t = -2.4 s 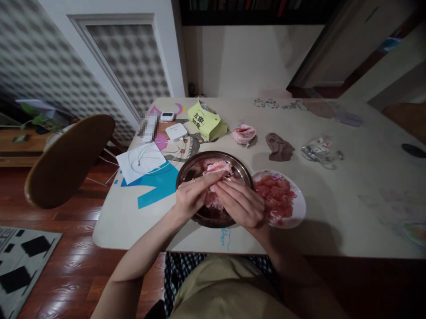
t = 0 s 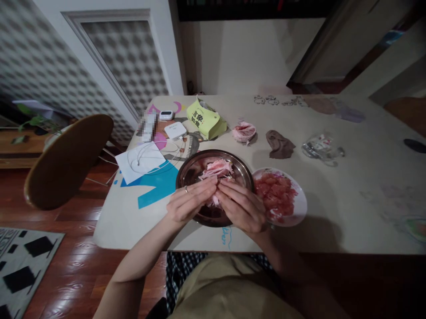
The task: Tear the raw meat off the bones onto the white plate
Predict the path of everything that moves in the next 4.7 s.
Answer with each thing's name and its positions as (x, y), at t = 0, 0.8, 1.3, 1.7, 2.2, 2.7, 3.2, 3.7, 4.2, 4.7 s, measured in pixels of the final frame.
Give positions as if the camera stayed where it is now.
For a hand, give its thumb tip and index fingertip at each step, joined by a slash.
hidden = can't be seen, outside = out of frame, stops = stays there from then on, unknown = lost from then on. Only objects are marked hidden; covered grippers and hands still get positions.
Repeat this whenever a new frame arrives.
small reddish-pink piece of flesh: (216, 187) (217, 189) (221, 190) (226, 189) stops
pale pink membrane scrap: (215, 198) (214, 200) (223, 200) (225, 198) (228, 203) (228, 204) (231, 206) (228, 205) (231, 207) (229, 204)
right hand: (220, 200)/(215, 192) (223, 204)/(217, 196) (227, 203)/(222, 194) (231, 202)/(224, 193) (229, 205)/(226, 196) (230, 206)/(226, 196) (234, 203)/(228, 194) (231, 204)/(225, 194) (235, 206)/(230, 191) (235, 202)/(227, 190)

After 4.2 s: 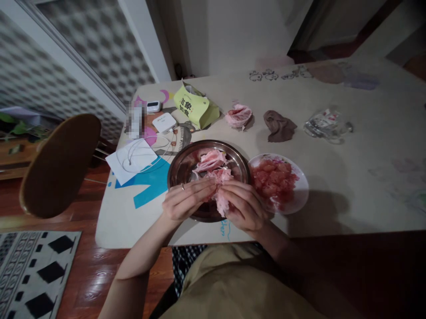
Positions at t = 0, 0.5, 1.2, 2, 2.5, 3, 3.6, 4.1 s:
small reddish-pink piece of flesh: (218, 189) (217, 187) (219, 187) (212, 187) (204, 190) (196, 187) (195, 175) (199, 170)
pale pink membrane scrap: (222, 203) (220, 200) (228, 203) (229, 196) (224, 197) (235, 188) (222, 187) (218, 190)
left hand: (206, 198)/(216, 189) (207, 193)/(218, 185) (206, 194)/(219, 189) (217, 193)/(218, 181) (214, 190)/(217, 185) (210, 186)/(211, 185) (210, 176)/(206, 166) (197, 179)/(203, 158)
right hand: (227, 201)/(219, 187) (227, 197)/(217, 185) (231, 196)/(220, 188) (228, 186)/(220, 183) (222, 188)/(214, 187) (236, 179)/(223, 176) (234, 182)/(213, 173) (223, 179)/(211, 175)

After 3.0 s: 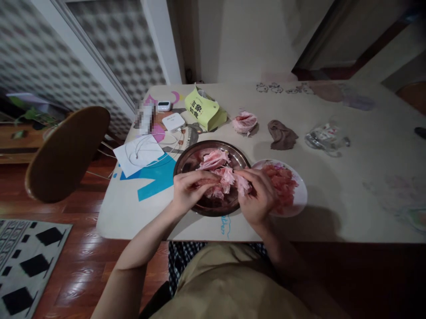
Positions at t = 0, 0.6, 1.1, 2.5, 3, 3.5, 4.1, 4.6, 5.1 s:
small reddish-pink piece of flesh: (204, 183) (203, 171) (207, 168) (213, 168) (214, 172) (216, 173) (222, 178) stops
pale pink membrane scrap: (243, 184) (228, 185) (224, 187) (219, 189) stops
left hand: (218, 182)/(218, 182) (218, 173)/(214, 165) (205, 176)/(212, 157) (214, 172)/(217, 158) (218, 176)/(223, 163) (217, 175)/(220, 162) (213, 187)/(230, 176) (215, 187)/(227, 176) (214, 183)/(223, 175)
right hand: (242, 178)/(231, 174) (239, 182)/(220, 171) (228, 178)/(218, 173) (230, 178)/(221, 175) (226, 180)/(218, 169) (228, 178)/(219, 170) (228, 179)/(221, 174) stops

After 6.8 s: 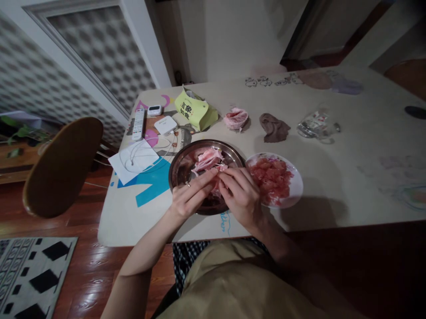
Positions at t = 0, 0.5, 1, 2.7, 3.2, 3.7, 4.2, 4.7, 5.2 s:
small reddish-pink piece of flesh: (217, 181) (217, 180) (216, 180) (214, 180) (214, 180) (215, 180) (215, 179) (201, 178) (201, 180)
right hand: (223, 178)/(215, 175) (223, 179)/(214, 175) (222, 179)/(212, 176) (219, 187)/(211, 180) (220, 188)/(212, 181) (220, 188)/(214, 181) (226, 182)/(223, 172) (271, 171)/(268, 165) (275, 175)/(265, 168)

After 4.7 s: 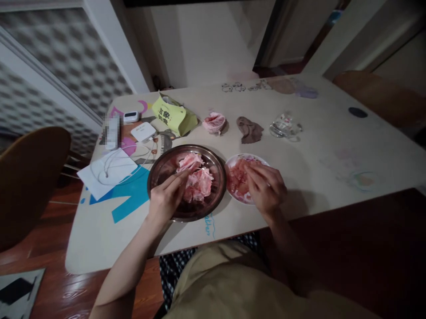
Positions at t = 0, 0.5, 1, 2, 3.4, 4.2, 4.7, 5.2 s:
small reddish-pink piece of flesh: (181, 184) (180, 187) (172, 178) (181, 180) hidden hidden hidden hidden
left hand: (186, 182)/(192, 175) (184, 182)/(191, 172) (181, 180)/(169, 153) (188, 181)/(184, 176) (188, 184)/(195, 166) (175, 175)/(177, 157) (180, 178)/(189, 163) (182, 176)/(186, 159)
right hand: (247, 171)/(243, 166) (252, 174)/(242, 168) (210, 180)/(198, 176) (193, 178)/(183, 177) (253, 186)/(242, 179) (244, 180)/(235, 178) (200, 160)/(195, 152) (199, 166)/(192, 165)

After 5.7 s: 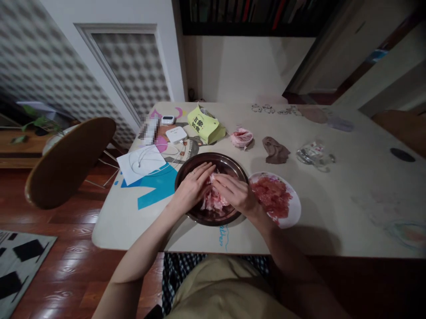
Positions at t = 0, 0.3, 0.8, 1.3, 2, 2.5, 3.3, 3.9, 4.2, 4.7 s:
large pink and white chunk: (213, 179) (211, 178) (212, 181) (215, 185) (213, 179) (212, 185) (213, 186) (221, 172) (221, 169) (219, 180)
left hand: (210, 184)/(218, 166) (209, 182)/(217, 170) (209, 188)/(217, 174) (211, 193)/(218, 178) (208, 182)/(211, 171) (214, 191)/(213, 181) (214, 193)/(212, 185) (203, 178)/(200, 178) (199, 170)/(194, 167) (204, 181)/(209, 175)
right hand: (218, 186)/(207, 184) (219, 189)/(208, 185) (222, 194)/(213, 184) (220, 194)/(217, 184) (215, 187)/(214, 166) (214, 188)/(208, 174) (219, 190)/(211, 178) (234, 170)/(231, 165) (242, 164)/(241, 162) (227, 173)/(228, 166)

